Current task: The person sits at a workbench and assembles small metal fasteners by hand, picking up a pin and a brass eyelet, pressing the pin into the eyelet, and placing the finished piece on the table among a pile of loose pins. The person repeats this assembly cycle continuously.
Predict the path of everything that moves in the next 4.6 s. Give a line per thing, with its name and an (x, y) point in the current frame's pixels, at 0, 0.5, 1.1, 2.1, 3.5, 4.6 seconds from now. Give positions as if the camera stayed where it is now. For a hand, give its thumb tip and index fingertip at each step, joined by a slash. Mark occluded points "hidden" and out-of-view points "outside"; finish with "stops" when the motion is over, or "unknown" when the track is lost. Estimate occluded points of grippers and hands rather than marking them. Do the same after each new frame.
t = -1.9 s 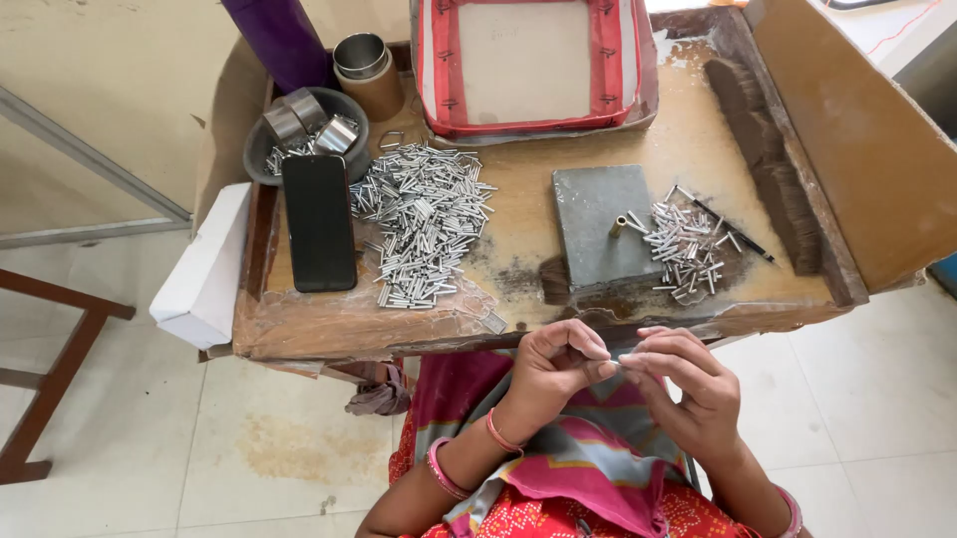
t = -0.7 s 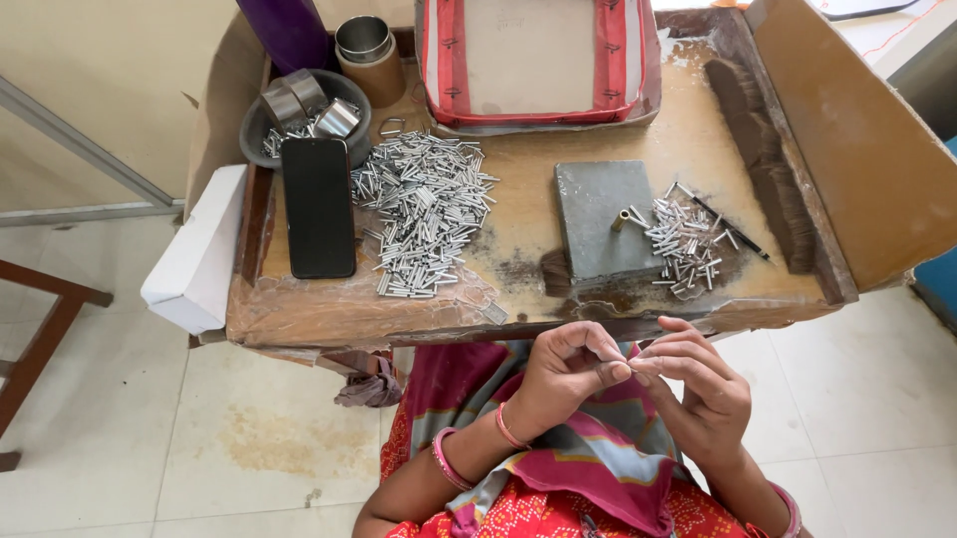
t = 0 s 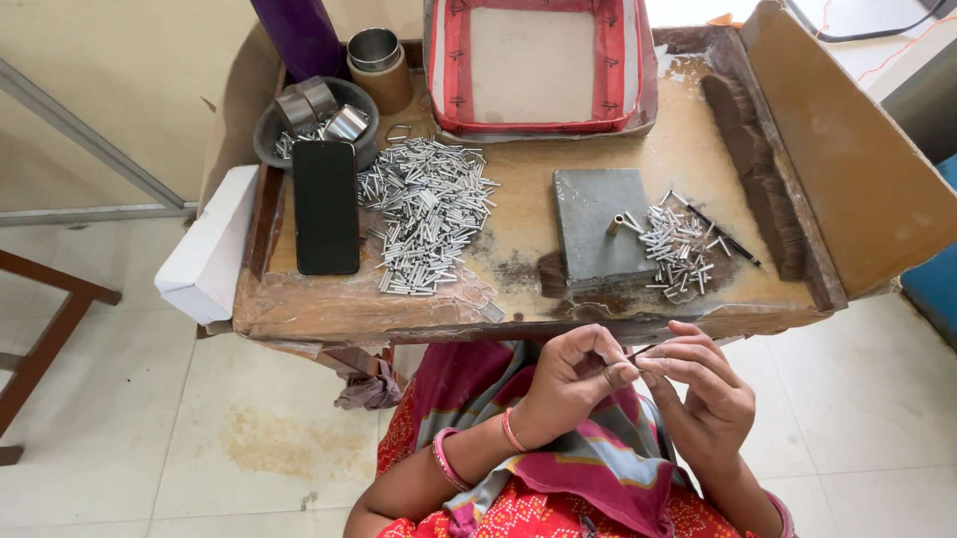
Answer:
small silver pin: (634, 366) (621, 345) (644, 336) hidden hidden hidden
left hand: (632, 374)/(618, 371) (616, 351)/(612, 362) (557, 311)/(543, 319) (552, 273)/(549, 253) (542, 278)/(539, 269) (563, 271)/(563, 263)
right hand: (637, 371)/(646, 361) (630, 355)/(628, 338) (636, 327)/(641, 319) (682, 231)/(687, 228) (556, 276)/(553, 267) (591, 326)/(589, 318)

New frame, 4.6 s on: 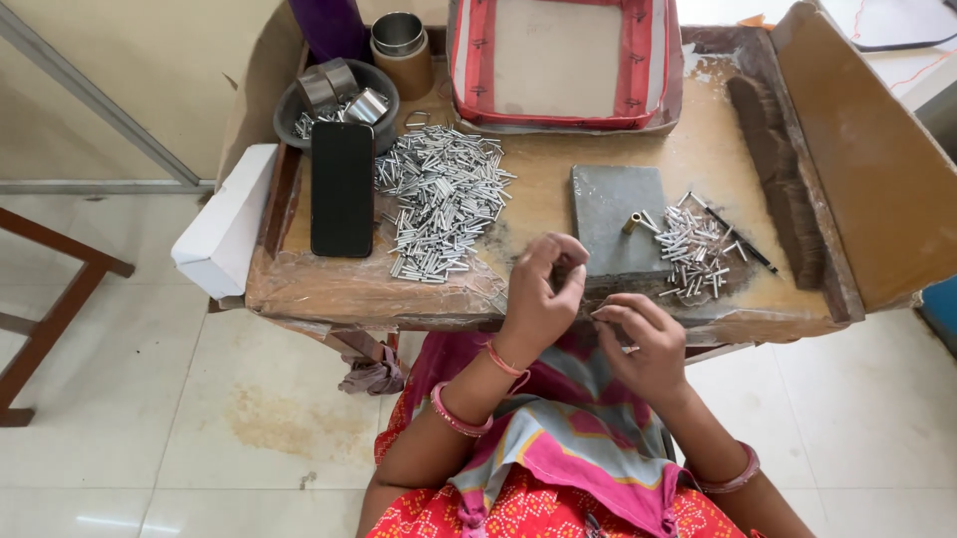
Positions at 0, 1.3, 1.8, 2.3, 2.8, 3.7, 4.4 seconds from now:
small brass tube: (631, 223) (642, 216) (597, 244) (610, 258) (606, 255) (621, 259) (613, 250)
left hand: (579, 265)/(579, 256) (637, 254)/(653, 225) (618, 247)/(606, 234) (613, 266)/(605, 251) (608, 261)/(601, 247) (618, 282)/(615, 246) (588, 311)/(590, 298)
right hand: (603, 321)/(602, 313) (673, 300)/(670, 293) (653, 289)/(651, 283) (629, 250)/(624, 239) (620, 264)/(614, 231) (652, 246)/(650, 247) (612, 308)/(615, 298)

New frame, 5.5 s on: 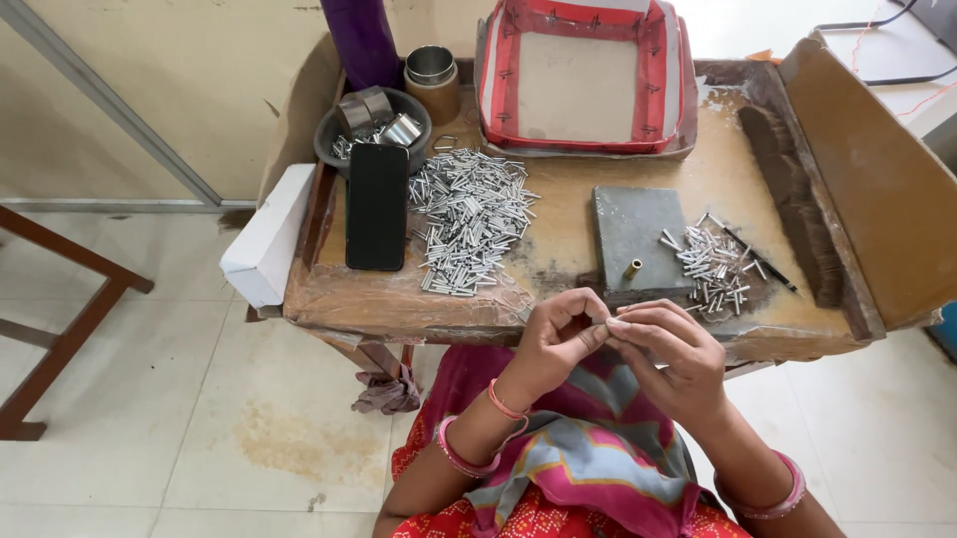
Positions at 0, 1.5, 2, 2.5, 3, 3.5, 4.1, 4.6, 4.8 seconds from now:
small silver pin: hidden (649, 330) (648, 336) (647, 342) (655, 348) (657, 352) (653, 353) (656, 358) (660, 362)
left hand: (607, 329)/(602, 327) (638, 331)/(648, 319) (644, 359)/(657, 340) (642, 349)/(629, 341) (649, 354)/(635, 348) (648, 356)/(635, 350) (647, 359)/(634, 350) (646, 359)/(634, 350) (651, 361)/(642, 359)
right hand: (615, 340)/(615, 324) (663, 325)/(652, 324) (665, 362)/(648, 338) (681, 352)/(678, 345) (675, 355)/(671, 348) (678, 362)/(677, 352) (668, 359)/(671, 349) (670, 368)/(702, 321) (674, 364)/(675, 350)

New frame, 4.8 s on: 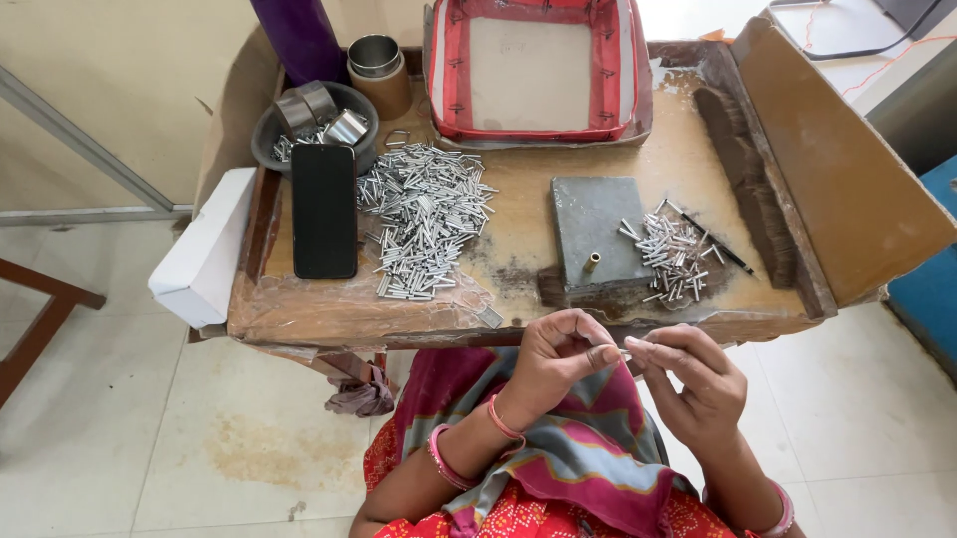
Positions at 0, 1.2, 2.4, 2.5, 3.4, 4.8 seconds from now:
small silver pin: (622, 353) (621, 338) (612, 339) (614, 340) (606, 352) (554, 334)
left hand: (614, 353)/(605, 350) (614, 341)/(622, 360) (609, 344)/(607, 342) (610, 348)/(608, 345) (595, 358)/(598, 351) (546, 346)/(550, 310)
right hand: (636, 354)/(635, 341) (631, 353)/(631, 343) (620, 342)/(626, 333) (621, 341)/(626, 334) (621, 351)/(620, 344) (568, 350)/(566, 332)

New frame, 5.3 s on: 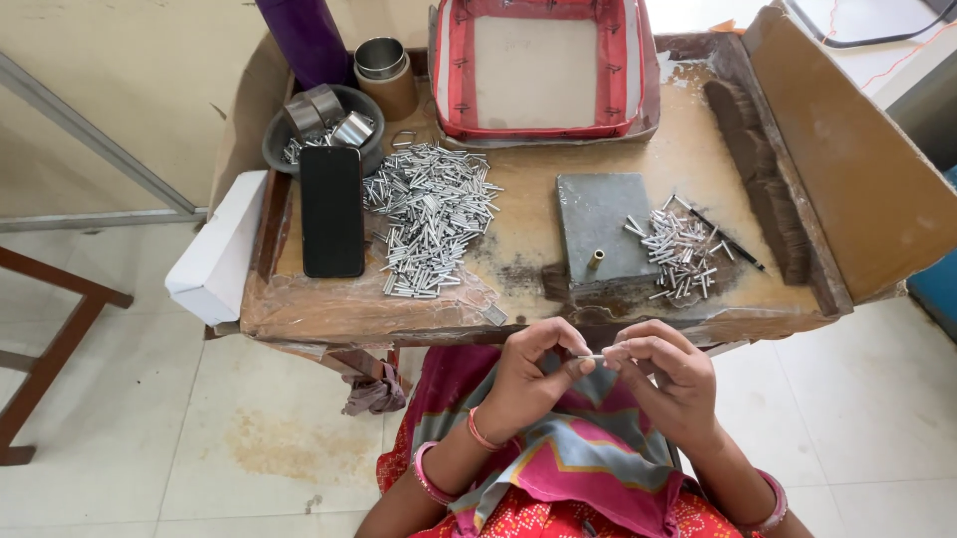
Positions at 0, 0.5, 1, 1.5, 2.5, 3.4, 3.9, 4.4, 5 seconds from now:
left hand: (592, 363)/(581, 354) (597, 367)/(585, 368) (602, 372)/(587, 373) (580, 351)/(569, 355) (568, 331)/(565, 319) (553, 240)/(573, 241) (531, 269)/(536, 259) (546, 283)/(543, 274) (549, 264)/(545, 241)
right hand: (618, 361)/(614, 351) (616, 370)/(616, 360) (620, 370)/(620, 357) (593, 366)/(592, 340) (604, 334)/(598, 318) (605, 270)/(594, 252) (554, 273)/(557, 266) (561, 282)/(560, 270) (583, 330)/(581, 314)

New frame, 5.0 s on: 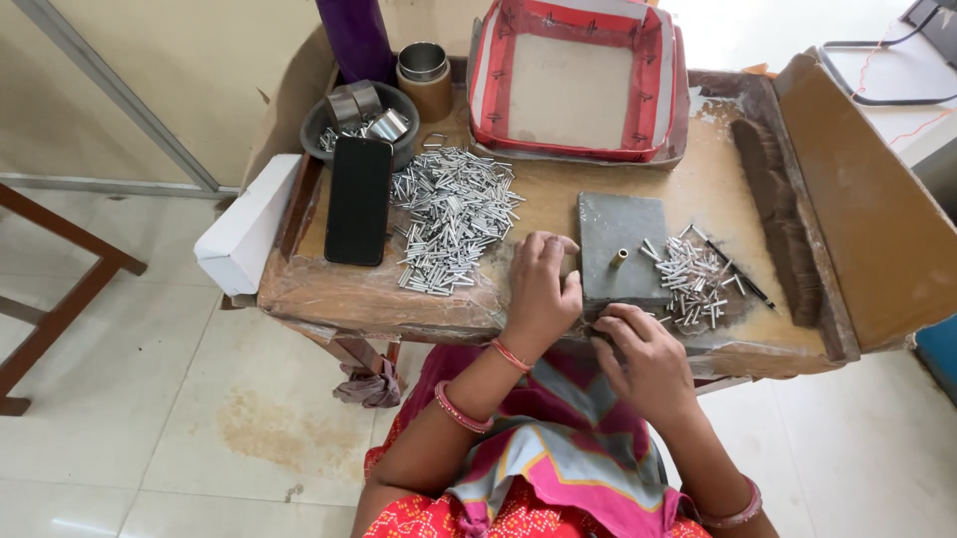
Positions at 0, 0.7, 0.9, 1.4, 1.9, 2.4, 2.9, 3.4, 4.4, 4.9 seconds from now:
left hand: (572, 273)/(571, 249) (603, 341)/(636, 319) (617, 351)/(628, 342) (622, 347)/(618, 347) (519, 227)/(514, 216) (579, 309)/(589, 296) (640, 349)/(649, 334) (639, 381)/(655, 367) (650, 375)/(641, 366) (642, 378)/(633, 366)
right hand: (599, 340)/(600, 324) (628, 336)/(626, 323) (630, 349)/(623, 346) (633, 361)/(638, 339) (636, 335)/(639, 332) (632, 339)/(635, 331) (668, 345)/(655, 341) (670, 393)/(655, 372) (676, 376)/(673, 368) (656, 382)/(662, 353)

